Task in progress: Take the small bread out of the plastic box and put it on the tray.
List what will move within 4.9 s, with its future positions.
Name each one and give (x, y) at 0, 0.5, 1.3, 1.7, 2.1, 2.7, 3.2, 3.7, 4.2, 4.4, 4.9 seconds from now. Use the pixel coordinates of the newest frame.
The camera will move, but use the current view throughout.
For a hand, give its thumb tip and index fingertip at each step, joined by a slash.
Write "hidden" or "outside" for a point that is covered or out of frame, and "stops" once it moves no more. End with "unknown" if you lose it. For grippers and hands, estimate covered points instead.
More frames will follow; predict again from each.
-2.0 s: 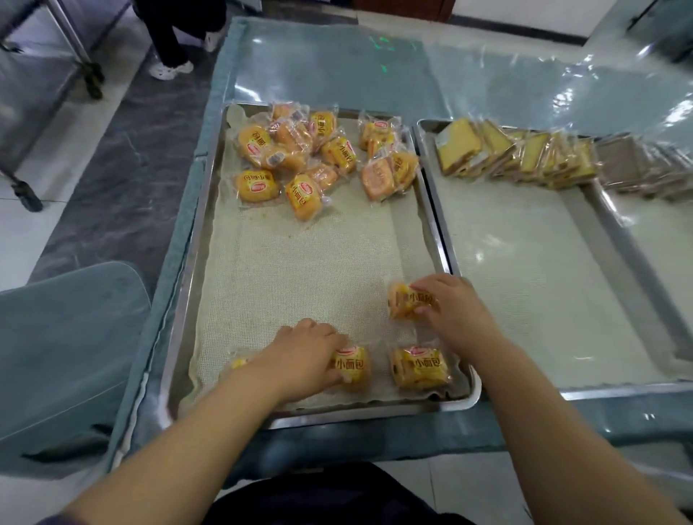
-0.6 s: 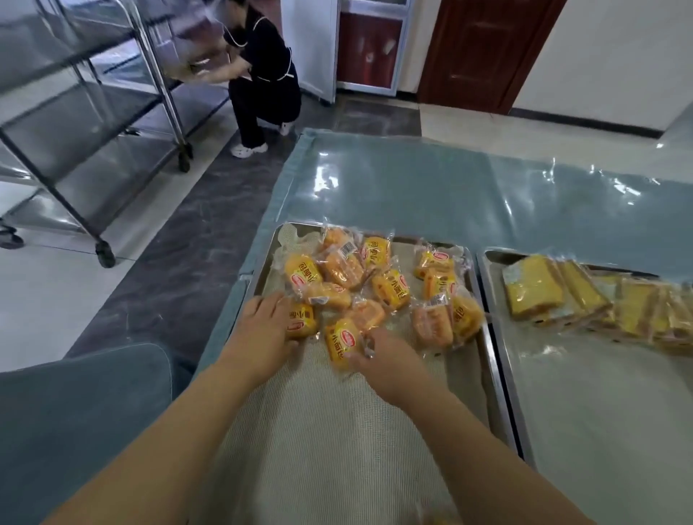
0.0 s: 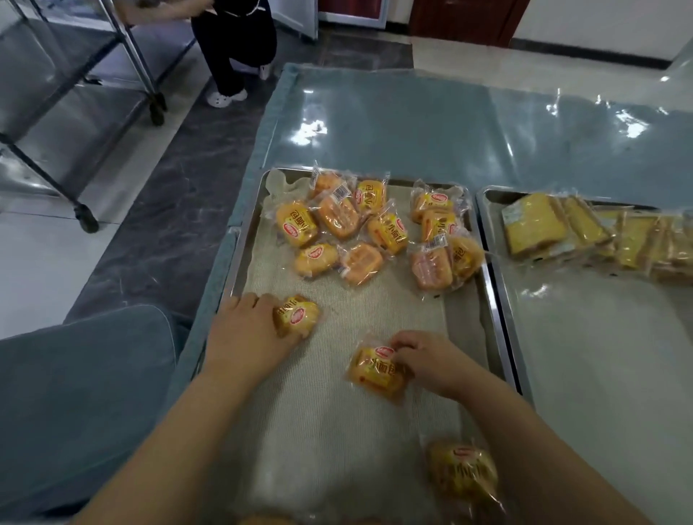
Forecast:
wrapped small yellow bread: (296, 316) (294, 346) (283, 371) (281, 439) (274, 444) stops
wrapped small yellow bread: (379, 368) (381, 371) (381, 388) (371, 444) (371, 455) (375, 447) stops
wrapped small yellow bread: (316, 259) (316, 259) (316, 259) (316, 259) (316, 259) (316, 259) (316, 259) (317, 256) (311, 295) (306, 307) (306, 317)
wrapped small yellow bread: (361, 263) (361, 263) (361, 263) (361, 263) (361, 263) (361, 263) (361, 263) (361, 259) (367, 270) (384, 283) (362, 353)
left hand: (310, 322)/(282, 293) (294, 345)/(306, 314) (290, 399)/(295, 347) (287, 473)/(299, 411) outside/(291, 487) outside/(298, 505) (297, 415)/(297, 389) (317, 261)/(304, 229) (322, 311)/(306, 271) (327, 331)/(304, 281) (291, 323)/(298, 304)
right hand: (390, 351)/(384, 361) (376, 362)/(386, 324) (367, 412)/(369, 355) (357, 484)/(350, 413) (353, 511)/(357, 460) outside/(335, 497) (360, 419)/(363, 383) (362, 261)/(384, 244) (367, 276)/(380, 250) (383, 299)/(403, 254) (368, 369)/(371, 318)

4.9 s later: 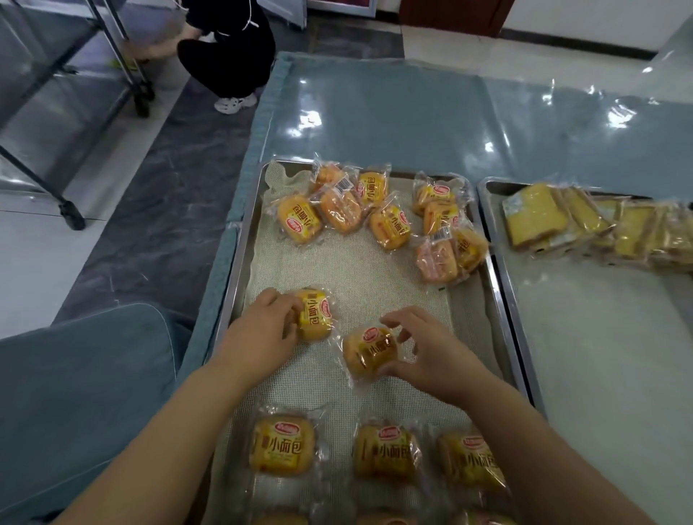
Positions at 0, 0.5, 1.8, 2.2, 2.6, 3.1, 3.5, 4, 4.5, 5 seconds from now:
wrapped small yellow bread: (311, 314) (309, 317) (293, 362) stops
wrapped small yellow bread: (369, 350) (374, 349) (381, 365) (379, 370) stops
wrapped small yellow bread: (299, 217) (299, 217) (299, 217) (299, 217) (299, 217) (290, 247) (303, 294) (304, 303) (312, 298) (288, 300)
wrapped small yellow bread: (390, 225) (390, 225) (390, 225) (390, 225) (386, 220) (381, 223) (372, 280) (369, 294) (373, 305) (373, 305)
left hand: (298, 321)/(304, 302) (310, 333)/(313, 286) (310, 369)/(308, 324) (312, 261)/(301, 224) (305, 225)/(279, 194) (298, 254)/(261, 208) (305, 289)/(319, 248) (308, 315)/(317, 271) (336, 300)/(339, 269) (418, 258)/(415, 229)
right hand: (378, 366)/(378, 314) (385, 351)/(391, 306) (378, 365)/(379, 327) (401, 268)/(410, 250) (374, 231)/(401, 204) (369, 236)/(391, 203) (364, 293)/(365, 251) (367, 305)/(363, 264) (400, 290)/(404, 258) (479, 244)/(489, 234)

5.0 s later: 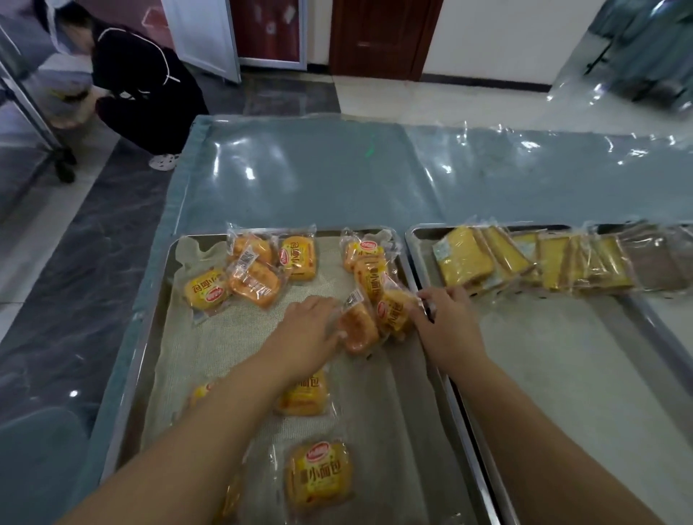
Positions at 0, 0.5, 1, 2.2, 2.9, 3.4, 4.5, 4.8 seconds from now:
wrapped small yellow bread: (395, 312) (402, 327) (408, 428) (404, 460) stops
wrapped small yellow bread: (357, 325) (359, 333) (336, 364) (387, 402) (373, 376) (375, 386) (376, 379) (376, 379)
left hand: (348, 328)/(342, 294) (361, 350)/(356, 307) (334, 377)/(324, 337) (367, 434)/(371, 412) (304, 405)/(304, 350) (331, 442)/(319, 397) (294, 360)/(296, 332) (271, 299)/(254, 259)
right hand: (409, 303)/(419, 289) (420, 329)/(425, 335) (439, 420)/(445, 439) (394, 398)/(396, 363) (369, 396)/(353, 345) (389, 412)/(383, 375) (378, 336)/(387, 308) (363, 288)/(392, 257)

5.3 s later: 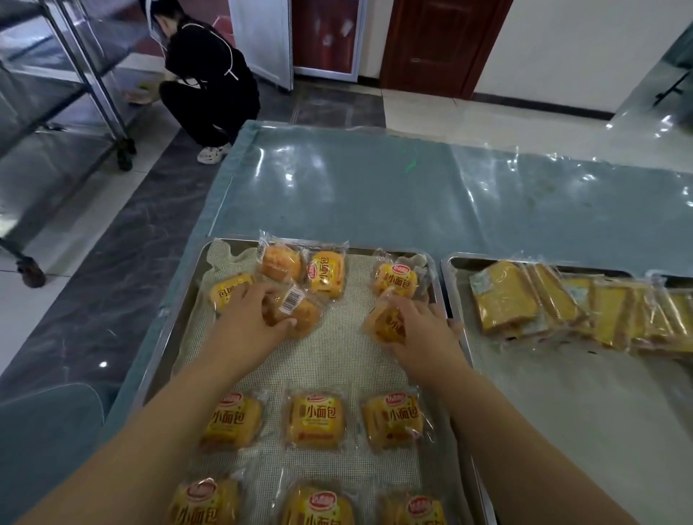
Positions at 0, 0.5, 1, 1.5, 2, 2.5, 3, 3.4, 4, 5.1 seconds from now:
wrapped small yellow bread: (293, 310) (304, 343) (307, 337) (320, 352) (322, 344) stops
wrapped small yellow bread: (388, 323) (387, 340) (388, 338) (388, 338) (390, 348) stops
wrapped small yellow bread: (231, 292) (231, 292) (231, 292) (231, 292) (231, 292) (242, 289) (234, 288) (245, 324) (253, 336) (247, 333)
wrapped small yellow bread: (395, 279) (395, 279) (395, 279) (395, 279) (395, 279) (395, 279) (395, 279) (392, 271) (395, 278) (390, 294)
wrapped small yellow bread: (326, 273) (326, 273) (326, 273) (326, 273) (326, 273) (326, 273) (326, 273) (326, 273) (326, 273) (337, 283)
left hand: (296, 319)/(281, 286) (295, 358)/(309, 356) (323, 335)/(301, 305) (300, 347)/(346, 325) (341, 357)/(330, 314) (247, 310)/(243, 272) (260, 296)/(222, 268) (238, 333)/(262, 279) (272, 351)/(266, 313) (343, 295)/(339, 257)
right hand: (379, 334)/(387, 291) (404, 363)/(382, 310) (388, 353)/(386, 307) (393, 356)/(388, 307) (392, 361)/(383, 311) (332, 314)/(331, 284) (331, 313)/(334, 287) (369, 284)/(366, 258) (394, 292)/(399, 255) (391, 304)/(386, 268)

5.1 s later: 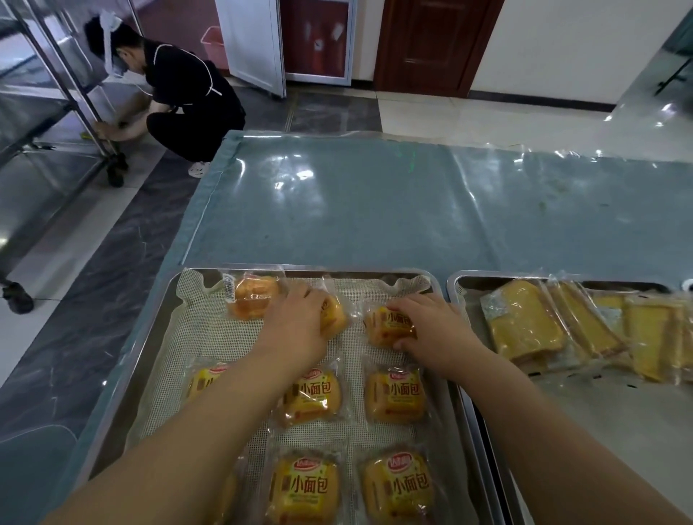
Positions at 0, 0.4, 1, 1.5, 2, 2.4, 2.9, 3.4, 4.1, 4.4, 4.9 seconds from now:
wrapped small yellow bread: (327, 314) (321, 330) (318, 331) (319, 329) (319, 329) (319, 329) (312, 313) stops
wrapped small yellow bread: (254, 294) (254, 294) (250, 311) (251, 311) (226, 322) (226, 328) (234, 318) (235, 319) (227, 316) stops
left hand: (334, 329)/(329, 284) (310, 317)/(322, 275) (249, 332)/(248, 320) (271, 335)/(245, 322) (242, 327)/(233, 286) (227, 335)/(260, 298) (244, 334)/(256, 284) (233, 331)/(257, 288) (309, 329)/(310, 286) (320, 327)/(327, 286) (319, 333)/(321, 291)
right hand: (391, 337)/(383, 294) (389, 330)/(373, 289) (328, 331)/(322, 301) (326, 334)/(324, 297) (326, 334)/(325, 298) (324, 337)/(313, 295) (312, 320)/(310, 285) (316, 324)/(308, 287) (379, 336)/(379, 278) (396, 332)/(384, 292) (391, 330)/(386, 284)

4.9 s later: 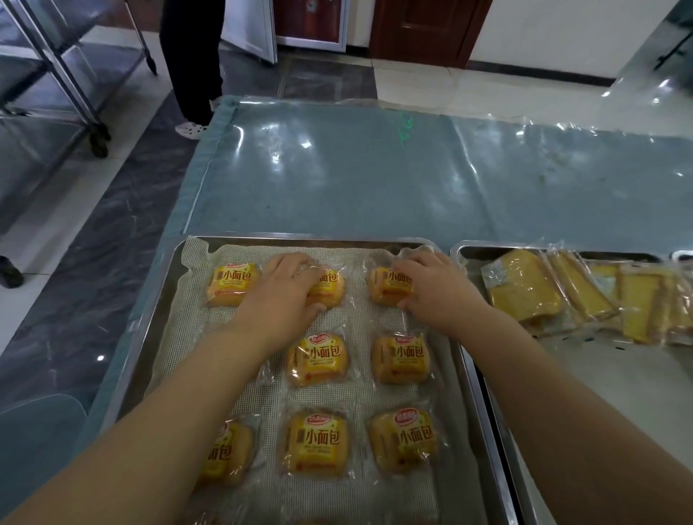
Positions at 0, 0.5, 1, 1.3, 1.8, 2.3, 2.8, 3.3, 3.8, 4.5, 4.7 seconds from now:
wrapped small yellow bread: (225, 450) (225, 450) (225, 450) (225, 450) (225, 450) (222, 443) (217, 426) (223, 436) (207, 437) stops
wrapped small yellow bread: (402, 437) (402, 437) (402, 437) (402, 437) (402, 437) (402, 437) (402, 437) (393, 439) (408, 437) (415, 449) (415, 449)
wrapped small yellow bread: (401, 357) (397, 355) (399, 346) (389, 349) (407, 348) stops
left hand: (327, 300)/(327, 259) (328, 369)/(331, 313) (322, 364)/(322, 305) (255, 375)/(246, 317) (216, 358)/(232, 310) (228, 448)/(224, 391) (208, 460)/(215, 392) (259, 461)/(249, 391) (328, 456)/(327, 399) outside/(347, 504) outside/(341, 508)
right hand: (395, 297)/(391, 253) (391, 371)/(384, 317) (390, 367)/(387, 305) (351, 365)/(352, 315) (324, 362)/(320, 316) (310, 437)/(314, 391) (301, 463)/(294, 401) (355, 449)/(360, 388) (421, 454)/(402, 398) outside/(418, 496) outside/(416, 508)

